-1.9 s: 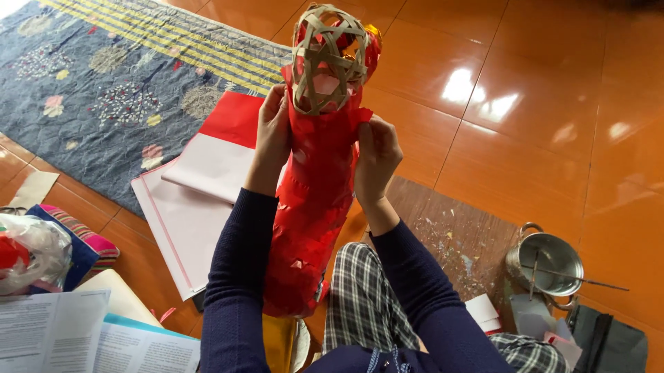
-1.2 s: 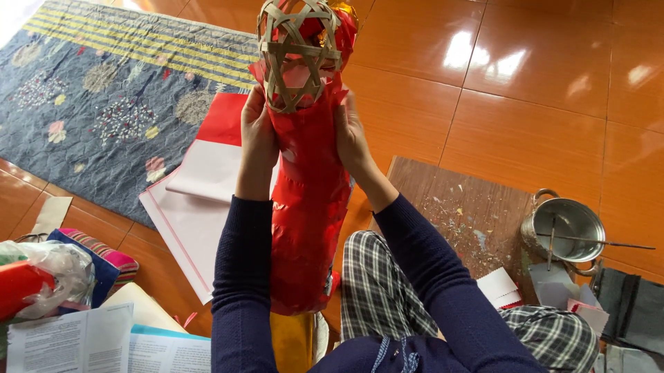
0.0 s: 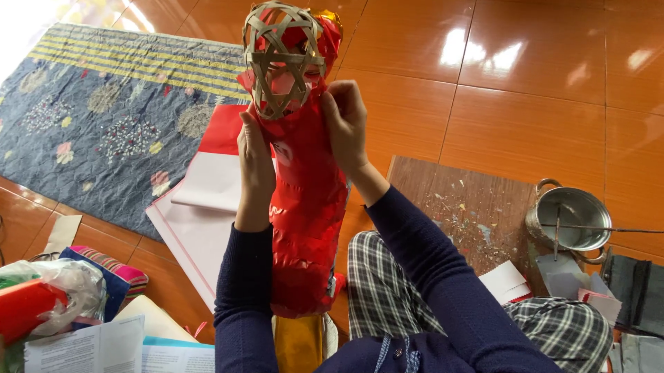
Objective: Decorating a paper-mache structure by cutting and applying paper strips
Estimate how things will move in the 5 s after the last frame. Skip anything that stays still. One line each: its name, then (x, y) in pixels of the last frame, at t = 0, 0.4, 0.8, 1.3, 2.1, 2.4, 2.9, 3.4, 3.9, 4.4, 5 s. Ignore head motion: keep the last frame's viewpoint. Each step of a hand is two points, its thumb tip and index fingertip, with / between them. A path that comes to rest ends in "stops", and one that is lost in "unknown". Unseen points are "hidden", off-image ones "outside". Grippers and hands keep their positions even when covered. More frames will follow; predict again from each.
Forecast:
red paper-mache horse: (305, 171) (305, 168) (304, 170) (306, 171) (299, 170) (298, 172) (310, 186) stops
red paper strip with white back: (294, 122) (294, 121) (293, 120) (294, 122) (289, 122) (299, 109) hidden hidden hidden hidden hidden
red paper strip with white back: hidden hidden hidden hidden hidden hidden hidden hidden (600, 301) (598, 307) (475, 251)
left hand: (240, 111)/(268, 91) (240, 110)/(280, 99) (246, 113)/(276, 136) (244, 108)/(285, 112) (227, 102)/(253, 97) (284, 98)/(225, 61) (256, 98)/(194, 84) (457, 271)/(458, 262) (463, 288)/(463, 284) (459, 281)/(461, 276) (457, 259)/(465, 252)
right hand: (326, 92)/(326, 94) (328, 91)/(330, 94) (327, 100)/(338, 75) (343, 87)/(344, 65) (330, 123)/(334, 90) (320, 128)/(326, 90) (390, 158)/(393, 136) (522, 290)/(519, 292) (609, 305)/(622, 304) (615, 318)/(624, 313) (502, 246)/(505, 249)

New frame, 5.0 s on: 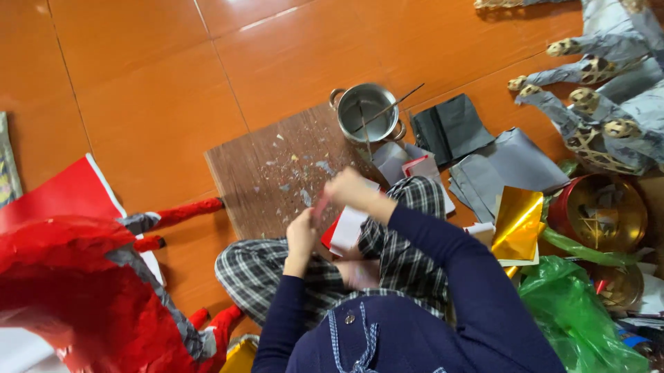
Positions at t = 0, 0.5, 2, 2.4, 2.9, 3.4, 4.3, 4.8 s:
red paper strip with white back: (320, 205) (295, 202) (296, 199) (291, 200) stops
wooden glue stick with swab tip: (365, 130) (376, 137) (321, 238) (322, 241) (315, 202) (285, 196) (305, 201) (315, 206)
left hand: (314, 219)/(315, 209) (308, 223)/(304, 214) (295, 213)/(295, 217) stops
right hand: (333, 187)/(335, 190) (381, 147)/(376, 138) (343, 253)/(331, 245) (343, 258)/(331, 249) (333, 228)/(326, 215) (309, 214)/(296, 206) (330, 218)/(313, 208) (333, 225)/(322, 212)

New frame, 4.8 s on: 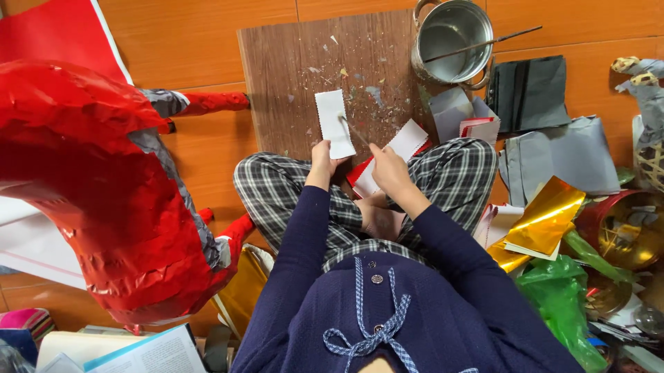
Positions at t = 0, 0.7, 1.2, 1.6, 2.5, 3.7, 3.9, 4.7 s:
red paper-mache horse: (109, 186) (109, 186) (109, 186) (109, 186) (20, 176) outside outside (106, 188)
red paper strip with white back: (334, 123) (344, 140) (319, 166) (203, 204) outside outside outside hidden
wooden glue stick with swab tip: (356, 133) (442, 64) (453, 69) stops
left hand: (332, 139)/(328, 141) (335, 143)/(340, 143) (308, 174)/(298, 151) (149, 243)/(139, 243) outside outside unknown
right hand: (377, 161)/(369, 142) (433, 112)/(429, 97) (330, 166)/(323, 156) (249, 192)/(235, 178) outside outside outside (296, 146)/(291, 140)

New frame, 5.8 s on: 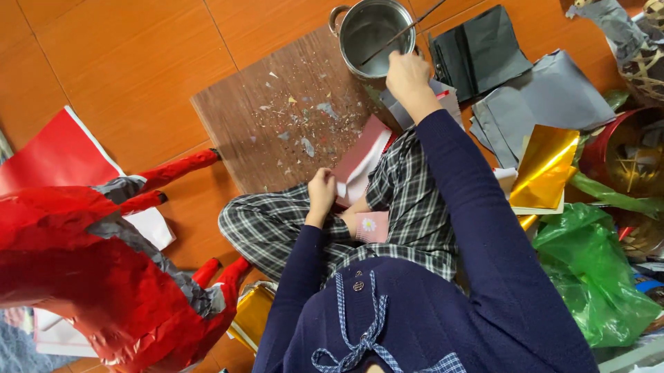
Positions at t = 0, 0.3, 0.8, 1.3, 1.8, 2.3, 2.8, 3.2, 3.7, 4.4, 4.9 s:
red paper strip with white back: (358, 153) (315, 144) (317, 143) (324, 143) (323, 142) (320, 145) (320, 146) (322, 145) (319, 144) (321, 145) (323, 150)
wooden glue stick with swab tip: (399, 50) (360, 82) (347, 101) (315, 127) (337, 199) (349, 185) (329, 145) (314, 132) (309, 125) (318, 132) (379, 77)
left hand: (331, 178)/(331, 173) (312, 171)/(310, 170) (318, 163)/(320, 166) (331, 172)/(330, 166) (330, 177)/(329, 165) (327, 178)/(324, 165) (328, 180)/(324, 166) (328, 175)/(322, 169) (323, 174)/(320, 172) (325, 189)/(330, 177) (324, 184)/(323, 181)
right hand: (396, 68)/(395, 61) (371, 112)/(371, 101) (369, 127)/(361, 122) (344, 151)/(335, 140) (368, 217)/(360, 209) (366, 211)/(364, 197) (353, 169)/(347, 154) (339, 157)/(332, 143) (336, 156)/(327, 142) (344, 156)/(330, 142) (393, 89)/(382, 92)

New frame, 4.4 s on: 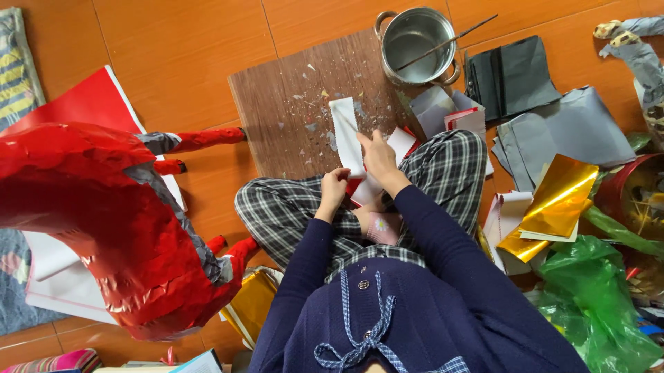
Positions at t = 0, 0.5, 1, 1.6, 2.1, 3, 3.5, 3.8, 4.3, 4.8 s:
red paper-mache horse: (114, 218) (114, 218) (114, 218) (114, 218) (114, 218) (51, 200) (53, 195) (47, 202) (39, 206) (52, 204)
red paper strip with white back: (347, 137) (349, 140) (326, 128) outside outside outside outside outside outside outside
wooden glue stick with swab tip: (348, 121) (416, 78) (411, 77) stops
left hand: (343, 180)/(349, 169) (345, 173)/(344, 170) (308, 127)/(308, 131) outside outside outside outside outside outside outside
right hand: (370, 147)/(358, 132) (428, 90)/(416, 92) (329, 146)/(318, 117) outside outside outside outside outside outside outside

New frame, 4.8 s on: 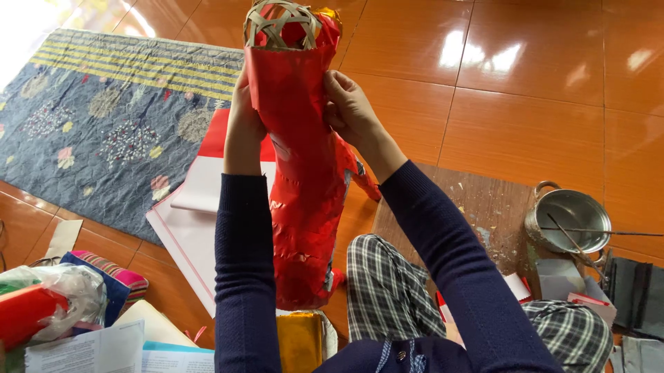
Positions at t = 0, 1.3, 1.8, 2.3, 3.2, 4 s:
red paper-mache horse: (306, 161) (308, 165) (304, 163) (302, 166) (285, 189) (565, 129)
left hand: (270, 72)/(264, 41) (226, 67)/(283, 77) (244, 71)/(278, 82) (215, 122)/(230, 111) (349, 159)/(341, 159) (481, 217)/(476, 209)
right hand: (328, 73)/(332, 90) (338, 40)/(344, 27) (312, 103)/(322, 74) (402, 125)/(387, 116) (535, 291)/(524, 282) (516, 202)/(527, 188)

